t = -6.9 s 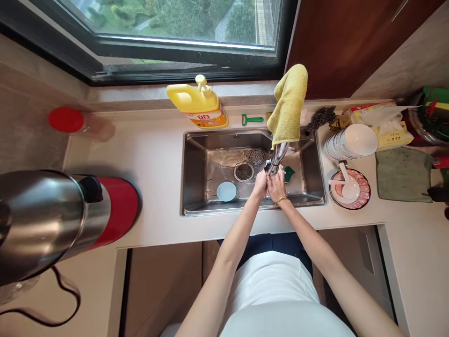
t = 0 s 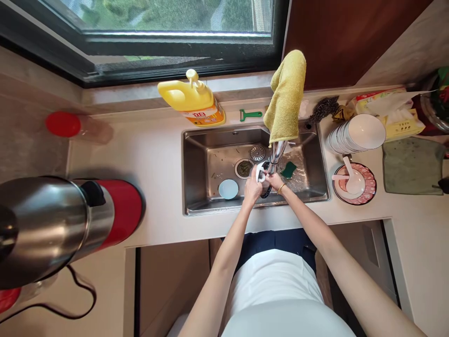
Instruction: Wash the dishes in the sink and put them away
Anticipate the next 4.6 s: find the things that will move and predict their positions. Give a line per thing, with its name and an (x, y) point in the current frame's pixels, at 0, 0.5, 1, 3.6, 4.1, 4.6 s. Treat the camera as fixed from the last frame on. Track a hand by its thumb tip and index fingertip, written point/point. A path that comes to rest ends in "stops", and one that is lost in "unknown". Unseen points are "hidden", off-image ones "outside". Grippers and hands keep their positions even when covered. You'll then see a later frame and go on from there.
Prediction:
blue and white patterned plate: (263, 179) (248, 167) (257, 173) hidden hidden hidden
light blue bowl: (228, 189) (228, 189) (228, 189) hidden (225, 172) (257, 175)
left hand: (260, 180)/(256, 167) (241, 178)/(234, 169) (251, 168)/(252, 171) unknown
right hand: (260, 174)/(260, 173) (262, 159)/(258, 165) unknown

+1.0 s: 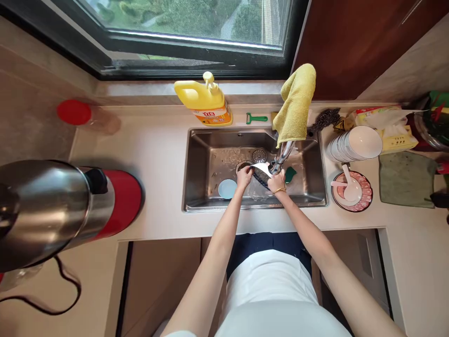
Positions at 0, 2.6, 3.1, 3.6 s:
light blue bowl: (227, 189) hidden (226, 172) (258, 176)

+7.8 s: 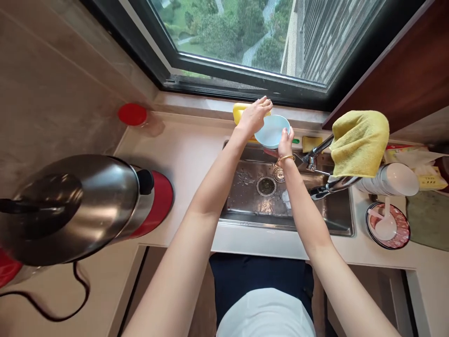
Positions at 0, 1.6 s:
light blue bowl: (272, 131) (291, 218)
left hand: (267, 113)/(276, 105) (316, 177)/(319, 175)
right hand: (285, 127)/(287, 123) (304, 216)/(300, 210)

